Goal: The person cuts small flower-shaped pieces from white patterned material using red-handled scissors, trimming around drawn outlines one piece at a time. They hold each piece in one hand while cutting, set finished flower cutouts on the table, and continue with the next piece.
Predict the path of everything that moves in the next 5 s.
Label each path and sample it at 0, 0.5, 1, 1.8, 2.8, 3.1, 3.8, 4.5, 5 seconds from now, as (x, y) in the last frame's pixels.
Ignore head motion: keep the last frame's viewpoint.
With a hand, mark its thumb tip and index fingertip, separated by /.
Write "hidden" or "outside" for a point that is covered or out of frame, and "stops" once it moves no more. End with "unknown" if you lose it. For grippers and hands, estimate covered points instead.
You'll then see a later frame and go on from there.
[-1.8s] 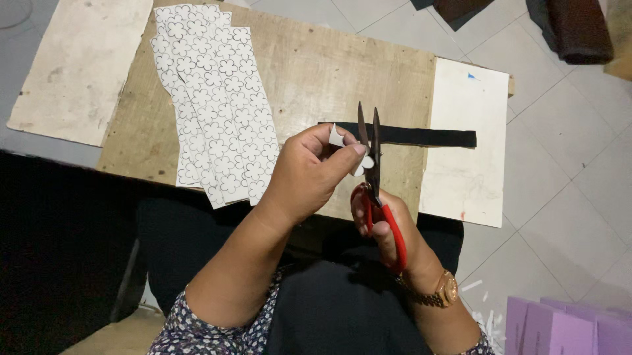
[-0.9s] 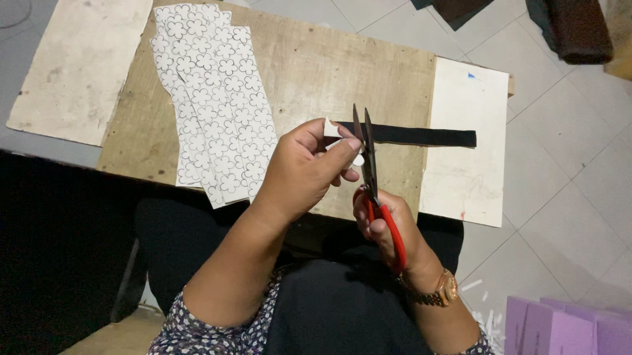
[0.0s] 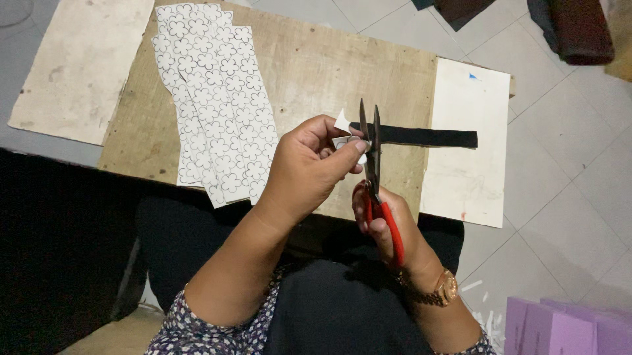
red-handled scissors: (373, 187) (372, 189) (372, 188) (389, 184) (371, 192) (369, 191) (377, 182) (359, 199) (370, 192)
small white flower cutout: (351, 146) (348, 145) (349, 142) (347, 126) (353, 127) (360, 136) (353, 134) (323, 105) (359, 150)
left hand: (360, 144)/(357, 140) (359, 144)/(352, 135) (354, 145)/(347, 129) (350, 133)/(351, 121) (351, 132)/(350, 131) (362, 141)/(352, 146) (349, 138)/(342, 135) (319, 112)/(310, 110) (355, 153)/(347, 152)
right hand: (382, 227)/(356, 211) (381, 227)/(361, 215) (378, 221)/(363, 217) (448, 201)/(354, 218) (371, 227)/(343, 201) (373, 230)/(339, 198) (383, 212)/(351, 194) (374, 225)/(336, 222) (387, 218)/(343, 211)

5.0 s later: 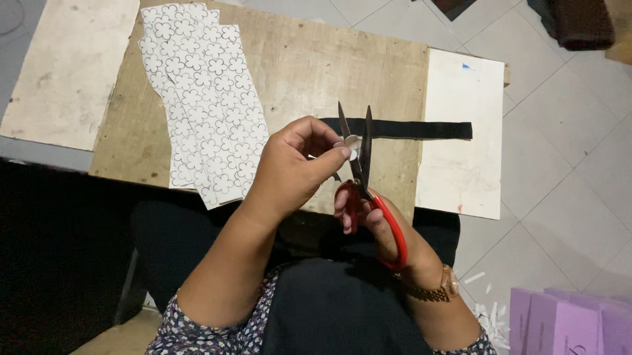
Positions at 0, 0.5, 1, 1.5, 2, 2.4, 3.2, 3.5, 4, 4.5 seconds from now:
red-handled scissors: (362, 187) (363, 191) (369, 186) (377, 182) (381, 181) (381, 181) (377, 182) (376, 183) (372, 184) (368, 185)
small white flower cutout: (350, 146) (350, 160) (359, 157) (375, 158) (379, 159) (380, 159) (374, 158) (370, 157) (362, 154) (352, 150)
left hand: (346, 149)/(338, 149) (346, 161)/(343, 157) (355, 154)/(351, 156) (366, 158)/(363, 158) (373, 165)/(367, 171) (375, 164)/(368, 168) (366, 162)/(361, 165) (363, 157)/(358, 160) (356, 151)/(350, 154) (350, 145)/(344, 149)
right hand: (378, 214)/(336, 207) (379, 224)/(336, 207) (382, 224)/(342, 194) (400, 220)/(348, 205) (389, 219)/(348, 191) (389, 218)/(350, 194) (389, 219)/(357, 206) (388, 218)/(357, 207) (387, 217)/(359, 211) (383, 216)/(357, 215)

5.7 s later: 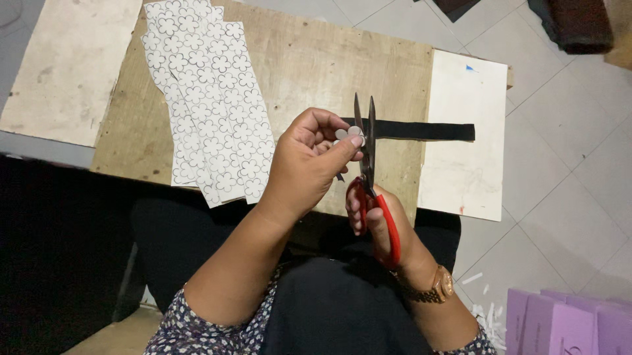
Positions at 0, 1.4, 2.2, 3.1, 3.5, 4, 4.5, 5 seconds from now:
red-handled scissors: (367, 181) (366, 183) (378, 176) (388, 164) (391, 161) (400, 153) stops
small white flower cutout: (350, 138) (344, 137) (364, 142) (374, 131) (378, 125) (389, 119) stops
left hand: (356, 139)/(347, 128) (342, 135)/(354, 123) (364, 142)/(353, 122) (378, 132)/(364, 112) (382, 126)/(365, 107) (389, 126)/(375, 108) stops
right hand: (380, 215)/(354, 210) (375, 216)/(349, 207) (393, 205)/(354, 197) (406, 188)/(370, 192) (411, 178)/(374, 189) (420, 170)/(380, 181) (422, 169)/(384, 183) (422, 171)/(385, 185)

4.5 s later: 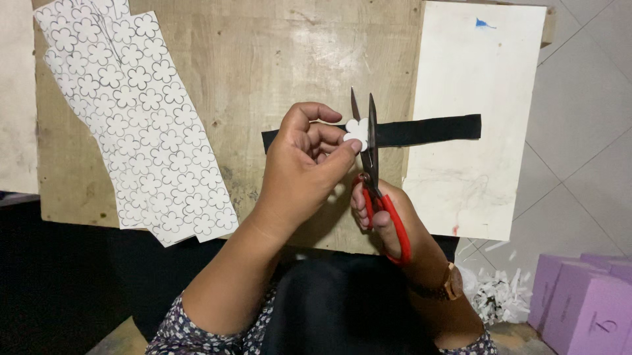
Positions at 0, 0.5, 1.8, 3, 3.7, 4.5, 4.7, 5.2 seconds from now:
red-handled scissors: (371, 181) (374, 180) (339, 234) (326, 267) (332, 264) (337, 255) (338, 253) (330, 263)
small white flower cutout: (357, 134) (359, 133) (330, 176) (326, 206) (333, 214) (337, 222) (341, 222) (334, 219)
left hand: (354, 145)/(337, 118) (358, 143)/(340, 117) (318, 193)/(297, 157) (313, 219)/(304, 203) (322, 231)/(318, 221) (321, 240)/(325, 230) (324, 238)/(331, 229) (320, 231)/(319, 226)
right hand: (387, 218)/(358, 209) (389, 217)/(360, 209) (345, 296)/(333, 247) (332, 350)/(313, 273) (336, 349)/(310, 249) (337, 332)/(318, 246) (333, 327)/(316, 245) (333, 342)/(309, 251)

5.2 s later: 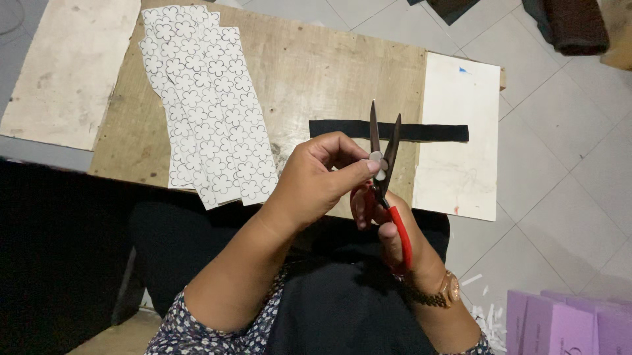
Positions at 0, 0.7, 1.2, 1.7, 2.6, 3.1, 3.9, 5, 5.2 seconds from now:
red-handled scissors: (380, 191) (378, 190) (377, 190) (376, 190) (395, 173) (452, 161) (484, 168) (500, 98) (510, 94)
small white flower cutout: (378, 165) (376, 162) (373, 161) (369, 158) (354, 163) (399, 167) (448, 168) stops
flower-patterned strip with black backing: (389, 131) (389, 131) (389, 131) (389, 131) (389, 131) (389, 131) (389, 131) (382, 122) (336, 130)
left hand: (375, 164)/(370, 165) (371, 162)/(368, 163) (367, 157)/(366, 157) (363, 153)/(362, 154) (352, 166)/(358, 142) (349, 166)/(348, 140) (367, 148)/(374, 112) (285, 156)/(299, 135) (214, 121)/(235, 87)
right hand: (397, 231)/(349, 202) (388, 225)/(360, 213) (389, 226)/(363, 214) (388, 224)/(363, 216) (373, 190)/(365, 186) (411, 171)/(421, 169) (460, 176)/(463, 181) (429, 107)/(429, 106) (425, 108)/(424, 100)

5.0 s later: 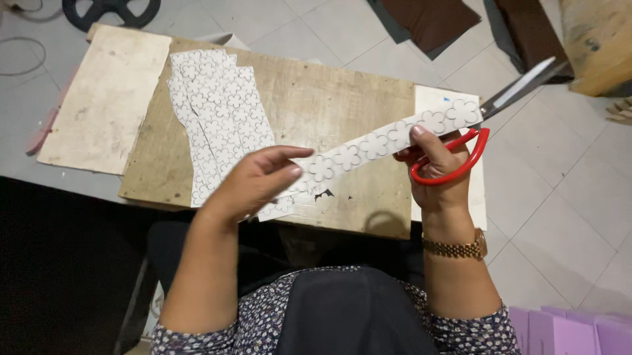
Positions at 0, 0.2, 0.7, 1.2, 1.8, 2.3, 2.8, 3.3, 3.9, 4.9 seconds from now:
red-handled scissors: (476, 120) (482, 117) (442, 162) (383, 187) (356, 196) (356, 194) (354, 192) (350, 185) (393, 156) (346, 194)
flower-patterned strip with black backing: (380, 142) (343, 149) (343, 162) (308, 132) (307, 152) (307, 153) (303, 152) (290, 153) (301, 164) (296, 152)
left hand: (296, 173)/(307, 156) (236, 144)/(253, 115) (327, 165)/(349, 149) (311, 134)/(323, 136) (323, 152)/(333, 151) (324, 153)/(333, 146) (321, 151)/(330, 146) (320, 146)/(331, 148) (327, 163)/(342, 167) (311, 153)/(325, 155)
right hand: (419, 129)/(419, 128) (416, 129)/(414, 123) (379, 167)/(377, 164) (364, 202)/(352, 206) (356, 221)/(339, 219) (357, 210)/(346, 223) (352, 206)/(348, 226) (346, 198)/(348, 221) (368, 171)/(365, 179) (346, 218)/(330, 214)

